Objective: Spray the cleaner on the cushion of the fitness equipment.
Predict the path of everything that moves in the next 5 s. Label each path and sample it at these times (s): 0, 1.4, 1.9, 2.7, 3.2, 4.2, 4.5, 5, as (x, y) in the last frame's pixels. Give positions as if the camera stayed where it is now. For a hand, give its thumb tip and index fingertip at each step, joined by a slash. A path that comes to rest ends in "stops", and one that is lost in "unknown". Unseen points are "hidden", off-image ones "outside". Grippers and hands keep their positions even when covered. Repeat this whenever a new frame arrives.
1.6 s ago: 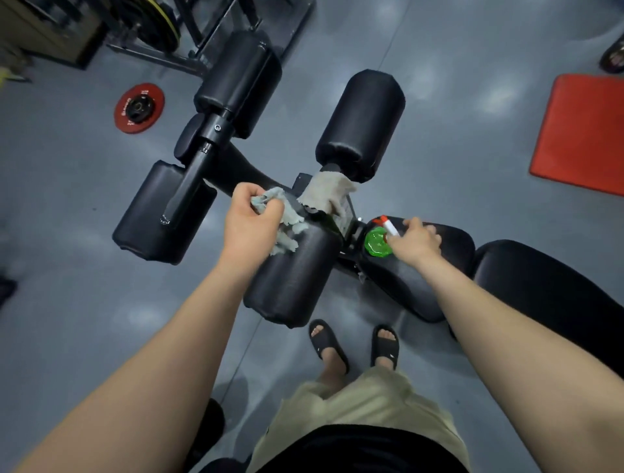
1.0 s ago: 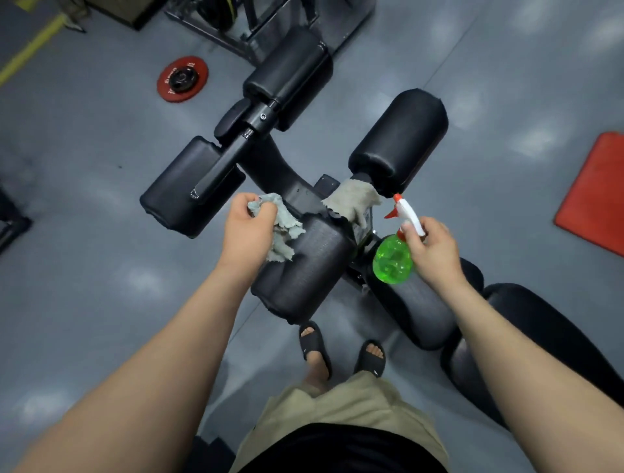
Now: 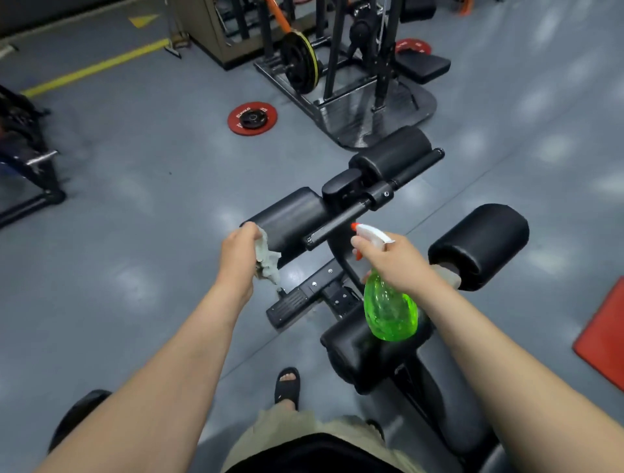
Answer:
green spray bottle with white and red nozzle: (387, 295) (333, 276) (295, 302) (301, 293) (317, 290) (303, 294) (305, 300) (288, 295)
small crumpled grey-green cloth: (265, 257) (233, 247) (233, 235) (232, 250) (232, 248) (233, 251) (227, 247) (234, 244)
left hand: (263, 239)/(263, 243) (248, 221)/(246, 220) (250, 227)/(243, 220) (242, 217)/(240, 217) (243, 217)/(241, 220) (244, 223)/(240, 221) (244, 222)/(240, 220) (245, 228)/(242, 221)
right hand: (356, 237)/(352, 232) (300, 213)/(305, 208) (273, 241)/(281, 258) (291, 233)/(286, 239) (300, 224)/(307, 235) (281, 228)/(283, 224) (280, 235)/(285, 238) (285, 235)/(287, 250)

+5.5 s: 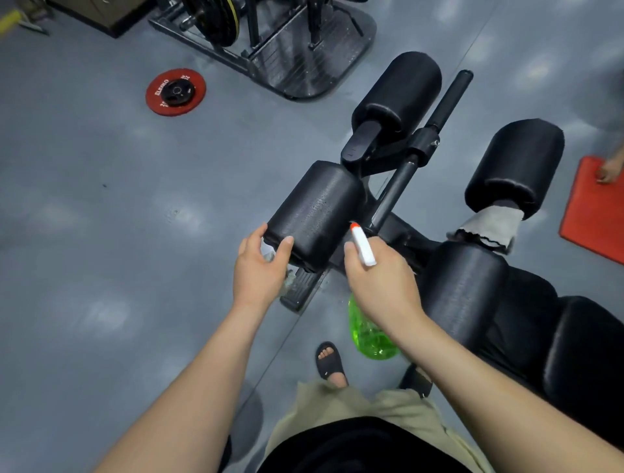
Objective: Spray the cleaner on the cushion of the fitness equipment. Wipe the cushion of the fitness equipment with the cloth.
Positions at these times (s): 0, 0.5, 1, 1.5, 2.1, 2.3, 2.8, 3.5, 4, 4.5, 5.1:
green spray bottle with white and red nozzle: (371, 310) (371, 324) (383, 315) (399, 330) (519, 299) (566, 307) (529, 293) (529, 281) stops
small crumpled grey-green cloth: (281, 273) (280, 276) (285, 281) (294, 271) (462, 288) (520, 265) (547, 266) (540, 279) (499, 300) (433, 281) (343, 237)
left hand: (287, 238)/(267, 225) (274, 234)/(262, 226) (284, 236)/(268, 225) (281, 234)/(262, 231) (455, 261)/(461, 250) (518, 242)/(513, 241) (555, 230)/(551, 238) (565, 234)/(530, 247) (501, 235)/(482, 264) (446, 265)/(423, 285) (325, 212)/(323, 232)
right hand: (351, 243)/(359, 265) (341, 254)/(352, 274) (349, 242)/(358, 263) (357, 258)/(369, 280) (519, 225)/(519, 246) (580, 235)/(576, 263) (559, 280)/(560, 289) (565, 274)/(563, 282) (510, 292)/(516, 289) (457, 247)/(455, 252) (346, 230)/(360, 239)

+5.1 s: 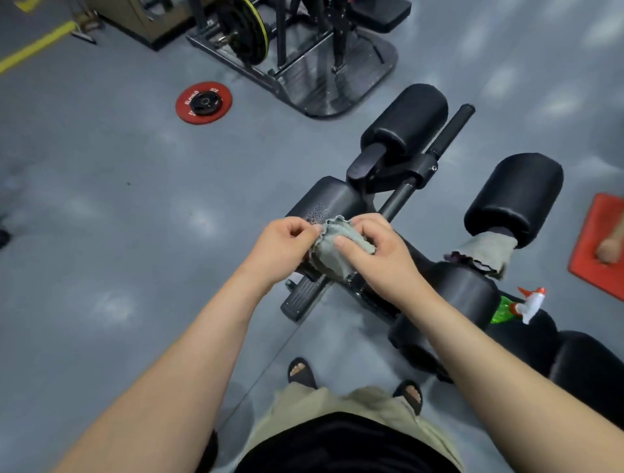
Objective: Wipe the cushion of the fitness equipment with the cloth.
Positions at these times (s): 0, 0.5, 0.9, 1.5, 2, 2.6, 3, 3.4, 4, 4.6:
small crumpled grey-green cloth: (336, 247) (314, 227) (326, 207) (346, 182) (331, 201) (320, 201) (347, 190) (327, 206) (307, 215) (301, 222)
left hand: (322, 223)/(319, 241) (307, 221)/(312, 214) (312, 201)/(315, 197) (278, 229)/(276, 222) (280, 230)/(280, 225) (273, 227)/(280, 223) (266, 227)/(280, 225) stops
right hand: (339, 241)/(351, 250) (324, 207)/(316, 220) (331, 193)/(327, 191) (347, 176)/(340, 176) (331, 194)/(332, 206) (323, 206)/(329, 209) (356, 192)/(348, 187) (340, 214)/(337, 217) (318, 219)/(316, 225) (314, 225)/(304, 224)

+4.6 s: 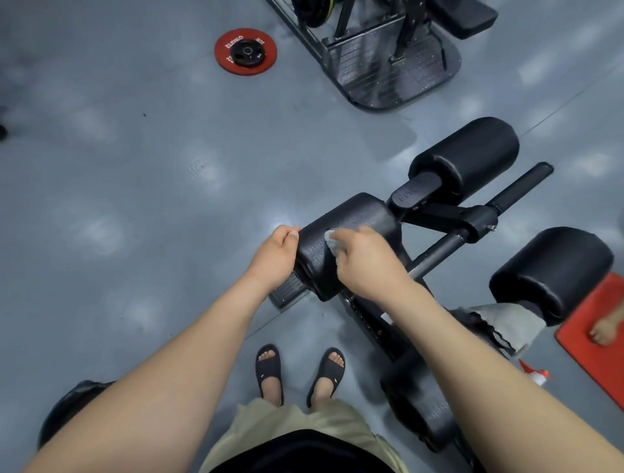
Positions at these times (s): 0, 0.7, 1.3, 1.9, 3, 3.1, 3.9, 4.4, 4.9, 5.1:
small crumpled grey-green cloth: (333, 242) (320, 252) (315, 256) (309, 262) (337, 235) (319, 248) (353, 247) (362, 224) (358, 232) (378, 217)
left hand: (294, 229)/(302, 233) (294, 230)/(301, 233) (294, 232)/(300, 233) (289, 234)/(302, 230) (289, 238)/(303, 233) (290, 238)/(303, 233) (292, 240)/(306, 234) (293, 241)/(306, 236) (297, 243)/(309, 239) (298, 244)/(309, 239)
right hand: (348, 250)/(335, 244) (333, 265)/(320, 250) (326, 276)/(310, 260) (320, 276)/(304, 256) (348, 242)/(338, 236) (333, 262)/(322, 254) (359, 232)/(353, 224) (367, 221)/(370, 230) (361, 234)/(359, 234) (387, 212)/(385, 217)

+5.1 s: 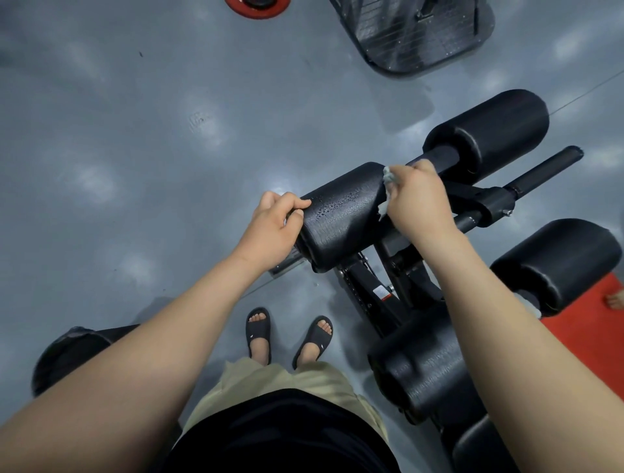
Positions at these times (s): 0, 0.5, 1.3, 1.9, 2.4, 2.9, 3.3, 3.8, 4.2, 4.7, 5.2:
small crumpled grey-green cloth: (387, 190) (380, 194) (384, 189) (371, 193) (331, 216) (324, 224) (325, 222) (316, 232) (330, 222) (331, 216) (306, 231)
left hand: (299, 210)/(311, 206) (300, 213)/(312, 206) (302, 213)/(313, 207) (303, 215)/(313, 208) (298, 216)/(315, 208) (294, 221)/(301, 204) (271, 230)/(300, 205) (267, 239)/(299, 210) (266, 237)/(303, 212) (266, 229)/(296, 212) (265, 230)/(297, 213)
right hand: (398, 185)/(395, 190) (385, 190)/(381, 192) (398, 192)/(390, 187) (351, 205)/(365, 211) (335, 214)/(342, 204) (327, 219)/(335, 209) (329, 217)/(338, 211) (320, 236)/(321, 224) (334, 225)/(342, 220) (337, 213)/(341, 204) (312, 233)/(308, 217)

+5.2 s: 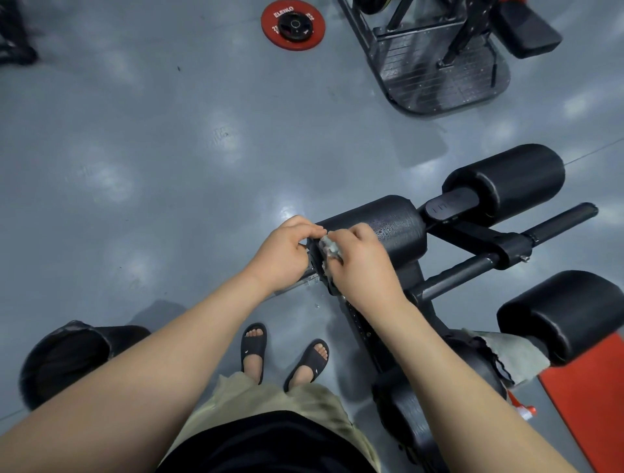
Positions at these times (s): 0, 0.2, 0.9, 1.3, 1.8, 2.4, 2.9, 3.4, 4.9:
small crumpled grey-green cloth: (330, 254) (368, 231) (341, 259) (357, 253) (359, 249) (375, 229) (398, 236) (374, 240) (415, 229)
left hand: (289, 248)/(321, 235) (293, 245)/(322, 235) (324, 239)/(324, 239) (335, 241)/(322, 236) (327, 233)/(321, 240) (306, 237)/(321, 239) (308, 235)/(326, 239) (321, 224)/(317, 236) (341, 262)/(328, 240)
right hand: (336, 256)/(333, 241) (376, 225)/(379, 222) (345, 260)/(347, 250) (365, 254)/(367, 248) (369, 250)/(364, 244) (389, 238)/(382, 232) (402, 241)/(398, 220) (387, 258)/(399, 250) (420, 220)/(420, 228)

